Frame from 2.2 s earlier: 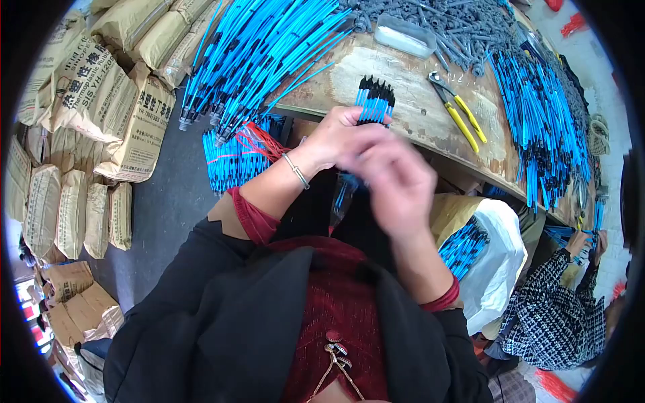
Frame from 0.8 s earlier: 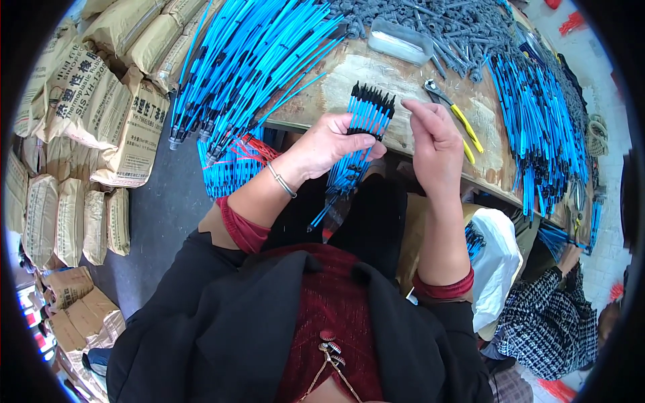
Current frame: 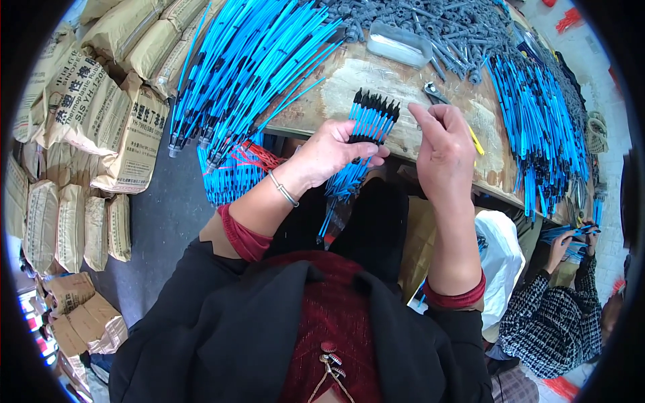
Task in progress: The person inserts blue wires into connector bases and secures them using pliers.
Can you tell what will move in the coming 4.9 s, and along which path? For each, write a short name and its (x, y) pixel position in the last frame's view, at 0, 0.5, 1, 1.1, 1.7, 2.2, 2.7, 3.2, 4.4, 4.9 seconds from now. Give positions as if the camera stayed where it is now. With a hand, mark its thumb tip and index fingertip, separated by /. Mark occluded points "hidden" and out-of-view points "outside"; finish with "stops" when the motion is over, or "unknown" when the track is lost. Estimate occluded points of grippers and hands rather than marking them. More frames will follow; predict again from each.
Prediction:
bundle of blue ribs with black connectors: (361, 146) (360, 147) (360, 148) (359, 148) (359, 149) (360, 153) (358, 152) (358, 153) (355, 157) (354, 160)
thin metal wire: (405, 107) (399, 100) (393, 99) (393, 99) (387, 98) (383, 99) (382, 100) (380, 106) (391, 144) (367, 144)
left hand: (374, 148)/(383, 139) (372, 147)/(382, 138) (372, 146)/(382, 137) (371, 146)/(381, 137) (370, 146)/(380, 138) (371, 149)/(383, 137) (368, 150)/(382, 139) (369, 152)/(381, 142) (368, 162)/(380, 155) (365, 159)/(375, 151)
right hand: (429, 124)/(416, 106) (416, 117)/(406, 103) (412, 110)/(403, 98) (413, 108)/(403, 97) (409, 114)/(395, 97) (403, 114)/(391, 98) (409, 116)/(391, 99) (406, 116)/(392, 101) (399, 43)/(400, 40) (429, 197)/(415, 198)

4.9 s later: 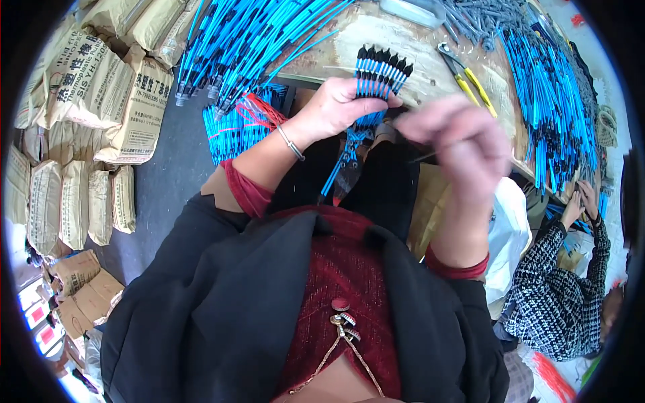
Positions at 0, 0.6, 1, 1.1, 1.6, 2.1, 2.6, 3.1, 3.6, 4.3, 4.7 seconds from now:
bundle of blue ribs with black connectors: (369, 106) (373, 111) (378, 104) (380, 106) (380, 105) (382, 106) (376, 104) (378, 102) (378, 103) (373, 97) (372, 100)
thin metal wire: (383, 91) (357, 91) (362, 87) (365, 88) (367, 86) (368, 86) (365, 82) (366, 80) (366, 82) (358, 77) (359, 81)
thin metal wire: (415, 159) hidden hidden hidden (444, 99) (439, 87) (430, 76) (427, 70) (418, 71) (406, 58) (401, 65)
left hand: (380, 105)/(390, 99) (383, 117)/(394, 112) (386, 113)/(398, 108) (388, 114)/(400, 109) (393, 112)/(403, 102) (389, 113)/(404, 108) (387, 112)/(398, 108) (391, 111)/(402, 104) (392, 114)/(403, 105) (385, 108)/(397, 99) (385, 111)/(397, 103)
right hand: (451, 131)/(436, 131) (460, 120)/(461, 118) (454, 105)/(459, 101) (453, 105)/(458, 100) (457, 104)/(461, 100) (451, 96)/(455, 89) (442, 86)/(444, 79) (439, 80)/(442, 74) (433, 83)/(431, 67) (429, 75)/(417, 59) (417, 79)/(414, 54)

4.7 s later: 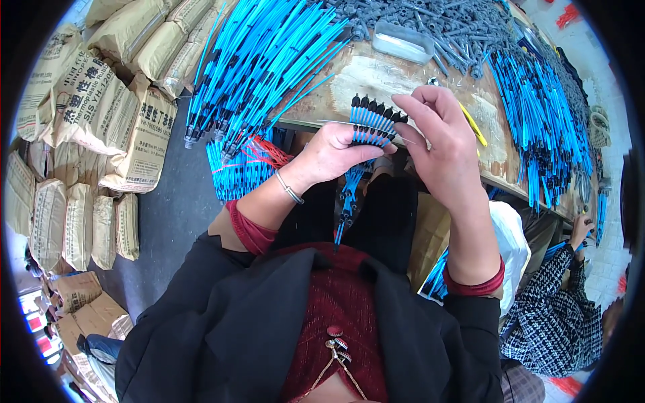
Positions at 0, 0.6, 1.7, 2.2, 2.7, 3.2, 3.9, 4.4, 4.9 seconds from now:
bundle of blue ribs with black connectors: (367, 142) (369, 147) (370, 154) (372, 141) (383, 126) (377, 125) (379, 85) (374, 189) (340, 164)
thin metal wire: (355, 124) (356, 122) (360, 128) hidden hidden hidden hidden (353, 257) (319, 202)
thin metal wire: (391, 111) (392, 117) (381, 127) (387, 110) (400, 87) (386, 84) (378, 158) (368, 221) (319, 156)
left hand: (379, 151)/(390, 143) (383, 154)/(394, 148) (383, 162)/(395, 154) (386, 148)/(397, 140) (398, 131)/(407, 123) (394, 129)/(402, 122) (390, 41)/(396, 43) (375, 203)/(391, 190) (347, 179)/(355, 167)
right hand: (407, 122)/(403, 100) (401, 129)/(399, 102) (405, 131)/(394, 108) (430, 117)/(432, 103) (438, 107)/(439, 94) (437, 85)/(436, 78) (470, 133)/(465, 123) (401, 155)/(397, 149) (409, 48)/(406, 46)

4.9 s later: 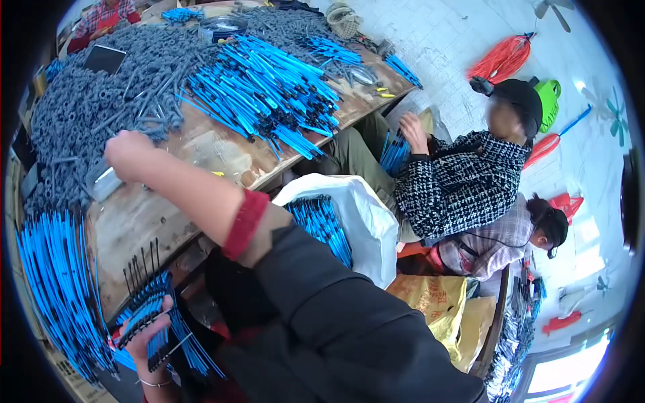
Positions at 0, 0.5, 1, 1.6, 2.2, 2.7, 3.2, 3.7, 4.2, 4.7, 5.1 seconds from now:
bundle of blue ribs with black connectors: (153, 317) (158, 303) (156, 292) (161, 291) (158, 297) (171, 296) (173, 298) (170, 300) (171, 300) (173, 298) (183, 288)
thin metal wire: (171, 352) (173, 354) (161, 329) (150, 324) (161, 329) (196, 327) (203, 331) (201, 332) (199, 332) (199, 326) (201, 324)
thin metal wire: (139, 326) (156, 323) (135, 305) (134, 293) (139, 302) (177, 289) (182, 289) (182, 294) (183, 299) (183, 293) (186, 291)
thin metal wire: hidden hidden hidden hidden hidden (193, 218) (186, 217) (181, 215) (172, 211) (164, 213) (166, 217)
left hand: (166, 321)/(162, 307) (167, 314)/(166, 308) (165, 306)/(160, 304) (162, 301)/(160, 296) (166, 304)/(164, 301) (186, 310)/(186, 296) (188, 310)/(185, 295) (183, 316)/(180, 295) (187, 315)/(188, 300) (189, 310)/(190, 295) (186, 310)/(190, 294)
right hand: (121, 167)/(120, 166) (108, 167)/(106, 165) (115, 168)/(116, 168) (97, 230)/(94, 227) (185, 207)/(188, 206) (200, 221)/(195, 215) (203, 216)/(195, 213) (196, 213)/(188, 209) (183, 210)/(175, 208) (176, 207)/(164, 207) (184, 209)/(165, 214)

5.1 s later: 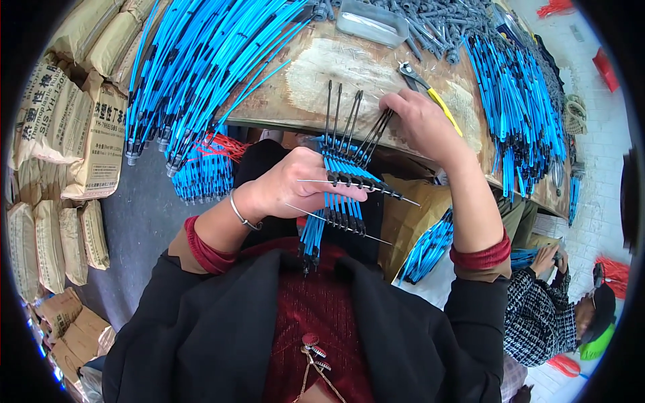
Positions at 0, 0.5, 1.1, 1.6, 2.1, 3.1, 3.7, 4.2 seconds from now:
bundle of blue ribs with black connectors: (345, 176) (345, 175) (345, 169) (341, 166) (340, 165) (322, 145) (343, 163) (342, 162)
thin metal wire: (337, 224) (339, 222) (340, 217) (333, 214) (333, 213) (291, 172) (336, 202) (338, 206)
thin metal wire: (359, 185) (360, 183) (360, 176) (353, 172) (354, 171) (310, 136) (353, 162) (359, 166)
left hand: (332, 197)/(365, 194) (327, 199)/(361, 193) (347, 200)/(364, 192) (339, 195)/(364, 189) (342, 193)/(366, 186) (320, 169)/(319, 168) (349, 193)/(368, 182) (329, 188)/(365, 184)
right hand: (406, 120)/(387, 106) (409, 118)/(393, 109) (410, 113)/(393, 104) (405, 110)/(389, 101) (401, 109)/(386, 100) (368, 99)/(368, 95) (397, 111)/(373, 91) (391, 110)/(373, 99)

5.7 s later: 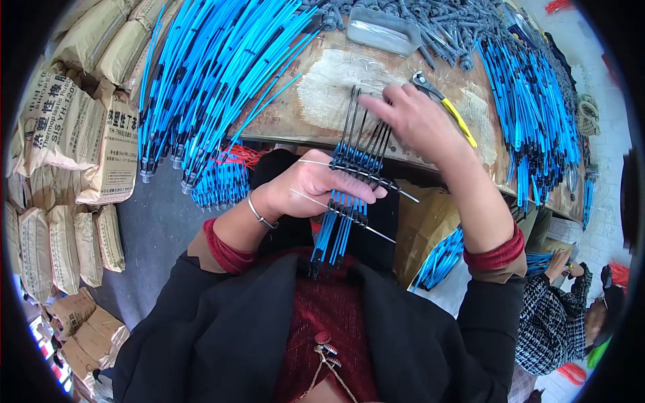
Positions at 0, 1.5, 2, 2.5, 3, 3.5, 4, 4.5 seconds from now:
bundle of blue ribs with black connectors: (353, 176) (351, 173) (347, 213) (333, 288) (333, 211) (342, 206) (338, 218) (328, 219)
thin metal wire: (343, 216) (340, 212) (323, 282) (327, 342) (341, 173) (353, 165) (349, 175) (338, 183)
thin metal wire: (361, 173) (358, 173) (353, 254) (334, 329) (342, 195) (354, 177) (338, 185) (321, 186)
thin metal wire: (367, 97) (364, 88) (334, 154) (306, 220) hidden hidden hidden hidden
left hand: (358, 210)/(375, 202) (356, 205)/(370, 199) (345, 249)/(365, 237) (328, 305)/(342, 300) (342, 228)/(350, 221) (354, 215)/(360, 208) (339, 235)/(343, 206) (316, 235)/(304, 213)
right hand: (397, 117)/(370, 101) (389, 113)/(365, 100) (397, 142)/(373, 127) (334, 235)/(318, 229) (337, 225)/(319, 203) (334, 220)/(345, 184) (324, 214)/(352, 195) (316, 214)/(341, 199)

